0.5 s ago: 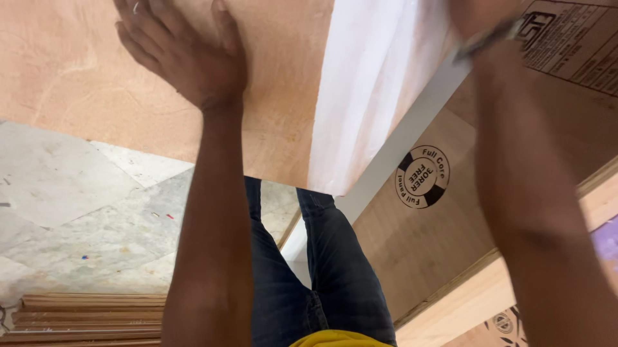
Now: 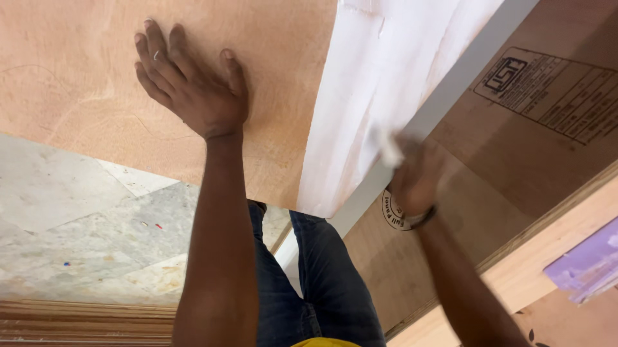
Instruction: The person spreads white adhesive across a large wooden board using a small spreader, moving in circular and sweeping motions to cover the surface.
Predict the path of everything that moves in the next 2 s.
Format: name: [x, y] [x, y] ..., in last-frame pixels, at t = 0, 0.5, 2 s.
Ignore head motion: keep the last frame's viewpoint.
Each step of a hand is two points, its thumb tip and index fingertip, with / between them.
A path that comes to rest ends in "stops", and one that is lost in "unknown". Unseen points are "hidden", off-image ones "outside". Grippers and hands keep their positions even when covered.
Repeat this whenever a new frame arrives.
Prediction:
small white adhesive spreader: [387, 147] hidden outside
right hand: [406, 161]/[410, 141] [475, 14]/outside outside

